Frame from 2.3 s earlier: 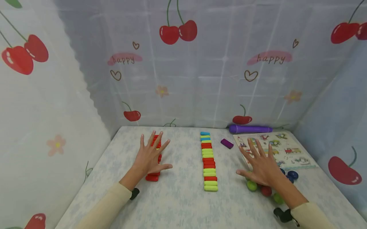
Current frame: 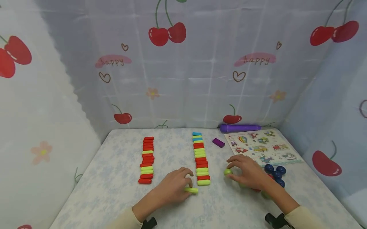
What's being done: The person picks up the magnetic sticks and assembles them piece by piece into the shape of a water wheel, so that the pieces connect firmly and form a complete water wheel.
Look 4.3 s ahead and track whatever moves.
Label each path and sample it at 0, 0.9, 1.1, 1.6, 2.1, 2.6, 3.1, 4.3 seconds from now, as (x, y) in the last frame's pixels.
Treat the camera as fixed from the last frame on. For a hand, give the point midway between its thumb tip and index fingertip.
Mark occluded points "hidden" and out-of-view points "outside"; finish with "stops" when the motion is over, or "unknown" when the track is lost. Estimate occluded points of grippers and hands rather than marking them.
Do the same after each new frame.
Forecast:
yellow-green magnetic stick: (192, 190) (186, 195) (185, 195) hidden hidden hidden hidden hidden
yellow-green magnetic stick: (204, 183) (203, 182) (203, 182) (202, 183) (198, 189) (195, 192) (192, 188) hidden
green magnetic ball: (228, 172) (194, 200) (193, 202) (193, 201) (191, 200) stops
left hand: (193, 192) (186, 196) (185, 195) (194, 202) stops
right hand: (228, 175) (196, 196) (203, 186) (204, 186) (200, 189) (197, 190) (203, 179) (203, 183)

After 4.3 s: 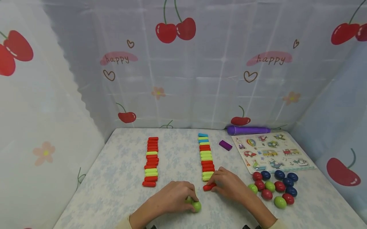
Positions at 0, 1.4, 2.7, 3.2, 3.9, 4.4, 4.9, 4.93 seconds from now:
yellow-green magnetic stick: hidden hidden (184, 213) (186, 213) (189, 215) (190, 214) (199, 216) (199, 216)
yellow-green magnetic stick: hidden hidden hidden hidden hidden (184, 205) (186, 213) (187, 214)
red magnetic stick: (209, 187) (195, 190) hidden hidden hidden hidden hidden hidden
yellow-green magnetic stick: (207, 178) (209, 182) (200, 191) (198, 191) (196, 189) (195, 187) hidden hidden
yellow-green magnetic stick: (208, 174) (208, 174) (207, 174) (210, 178) (206, 193) (204, 194) (197, 189) (196, 189)
red magnetic stick: (208, 170) (208, 170) (208, 170) (208, 170) (208, 170) (208, 170) (212, 176) (212, 177)
right hand: (210, 188) (211, 184) (209, 182) (213, 180) (207, 193) (206, 183) (212, 178) (213, 179)

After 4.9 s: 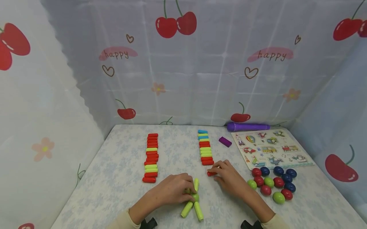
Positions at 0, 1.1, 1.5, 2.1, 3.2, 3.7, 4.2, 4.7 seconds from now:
yellow-green magnetic stick: (198, 212) (202, 207) (194, 208) (191, 207) (189, 208) (194, 208) stops
yellow-green magnetic stick: (187, 209) (191, 210) (184, 204) (181, 201) (181, 202) (183, 205) stops
red magnetic stick: (212, 173) (203, 188) (203, 191) (203, 193) (203, 196) (202, 190) stops
green magnetic ball: (252, 185) (252, 185) (252, 185) (244, 181) (206, 178) (198, 173) (194, 172) (194, 172)
red magnetic ball: (265, 190) (265, 190) (265, 190) (265, 190) (265, 190) (265, 190) (265, 192) (226, 183)
right hand: (212, 175) (206, 188) (241, 179) (241, 183) (208, 179) (252, 184) (262, 194) (225, 185)

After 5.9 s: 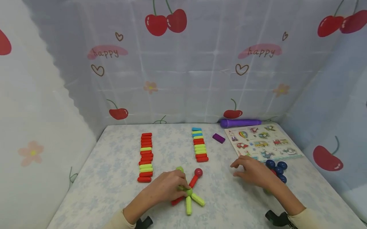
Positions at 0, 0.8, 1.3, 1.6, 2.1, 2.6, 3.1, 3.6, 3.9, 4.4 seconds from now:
yellow-green magnetic stick: (198, 200) (199, 192) (199, 192) (199, 191) (197, 187) (195, 184) (194, 183) (190, 182) stops
yellow-green magnetic stick: (189, 205) (195, 203) (195, 202) (195, 202) (198, 199) (198, 199) (198, 197) (199, 193) stops
red magnetic stick: (177, 200) (183, 205) (183, 205) (183, 205) (187, 206) (187, 205) (189, 206) (194, 205) stops
yellow-green magnetic stick: hidden hidden hidden hidden (177, 202) (178, 202) (180, 203) (184, 206) stops
green magnetic ball: (179, 170) hidden hidden hidden hidden hidden hidden hidden (165, 207) (165, 206)
red magnetic ball: (198, 172) (186, 169) (186, 169) (185, 169) (178, 169) (178, 169) (175, 170) hidden hidden hidden
red magnetic ball: (249, 177) (243, 179) (214, 191) (210, 192) (207, 181) (203, 176) (200, 174) (193, 172) (190, 171) (190, 170)
red magnetic ball: (249, 166) (249, 166) (249, 166) (249, 166) (249, 166) (249, 166) (249, 166) (249, 167) (250, 168) (235, 170)
right hand: (233, 173) (243, 182) (215, 192) (210, 193) (208, 182) (210, 174) (249, 164) (255, 167) (252, 166) (235, 171)

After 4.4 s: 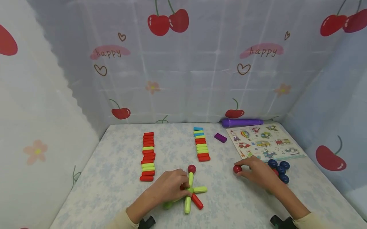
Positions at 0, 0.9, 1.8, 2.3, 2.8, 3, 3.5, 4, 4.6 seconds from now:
yellow-green magnetic stick: (200, 190) (200, 189) (200, 188) (198, 183) (192, 180) (192, 180) (192, 180) (192, 179) hidden
red magnetic stick: (197, 201) (197, 201) (198, 200) (200, 196) (199, 190) stops
yellow-green magnetic stick: (188, 205) (187, 204) (189, 204) (193, 203) (197, 200) stops
yellow-green magnetic stick: (177, 200) (177, 199) (178, 199) (182, 203) (187, 204) stops
green magnetic ball: (167, 205) (167, 205) (168, 206) (175, 215) (186, 220) stops
red magnetic ball: (192, 169) (191, 169) (189, 168) (181, 168) hidden hidden hidden hidden (169, 173)
red magnetic ball: (237, 169) (211, 187) (210, 184) (204, 176) (195, 170) stops
green magnetic ball: (264, 174) (264, 174) (263, 173) (262, 173) (245, 176) (227, 184) (211, 188) stops
left hand: (192, 194) (192, 194) (191, 193) (192, 193) (192, 193) (192, 193) (191, 193) (191, 194) (200, 191)
right hand: (237, 171) (211, 188) (240, 170) (261, 173) (244, 177) (227, 183) (210, 188) stops

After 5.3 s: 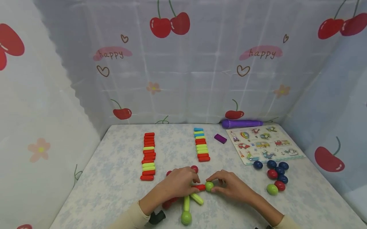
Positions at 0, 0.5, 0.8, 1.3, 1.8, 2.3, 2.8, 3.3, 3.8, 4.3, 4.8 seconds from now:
red magnetic stick: (200, 188) (199, 188) (197, 184) (194, 179) (193, 179) (194, 179) (193, 178) (193, 178) (193, 178) (196, 182) (196, 181)
yellow-green magnetic stick: (197, 198) (197, 198) (197, 194) (197, 188) (197, 188) (198, 187) (197, 187) (197, 186) (197, 186) (201, 189) (201, 190)
yellow-green magnetic stick: (186, 204) (187, 203) (189, 201) (192, 198) (193, 197) (193, 197) (193, 197) (193, 196) (193, 196) (197, 201) (197, 201)
red magnetic stick: (174, 200) (178, 198) (178, 198) (182, 199) (181, 199) (182, 199) (181, 198) (182, 198) (182, 198) (186, 202) (186, 202)
green magnetic ball: (186, 218) (188, 218) (191, 215) (200, 209) (200, 209) (201, 209) (201, 209) (201, 208) (201, 207) (205, 213) (205, 212)
red magnetic ball: (166, 205) (167, 204) (169, 206) (177, 212) (177, 211) (178, 212) (177, 212) (178, 211) (178, 211) (182, 217) (182, 216)
red magnetic ball: (169, 173) hidden hidden hidden hidden hidden hidden hidden hidden hidden (166, 189)
red magnetic ball: (194, 169) (194, 169) (189, 168) (180, 166) (180, 165) (181, 165) (179, 165) (180, 165) (179, 165) (183, 167) (183, 169)
green magnetic ball: (209, 186) (209, 185) (206, 181) (200, 172) (200, 172) (200, 172) (199, 171) (200, 171) (199, 171) (202, 174) (202, 174)
green magnetic ball: (272, 189) (272, 189) (272, 189) (272, 189) (251, 189) (214, 189) (209, 187) (208, 185) (208, 185) (212, 189) (212, 189)
left hand: (200, 190) (191, 192) (190, 191) (190, 190) (190, 190) (191, 189) (190, 189) (190, 188) (191, 188) (192, 188) (184, 171)
right hand: (210, 185) (230, 181) (261, 184) (269, 192) (250, 191) (213, 191) (208, 187) (208, 186) (209, 173) (208, 161) (205, 163)

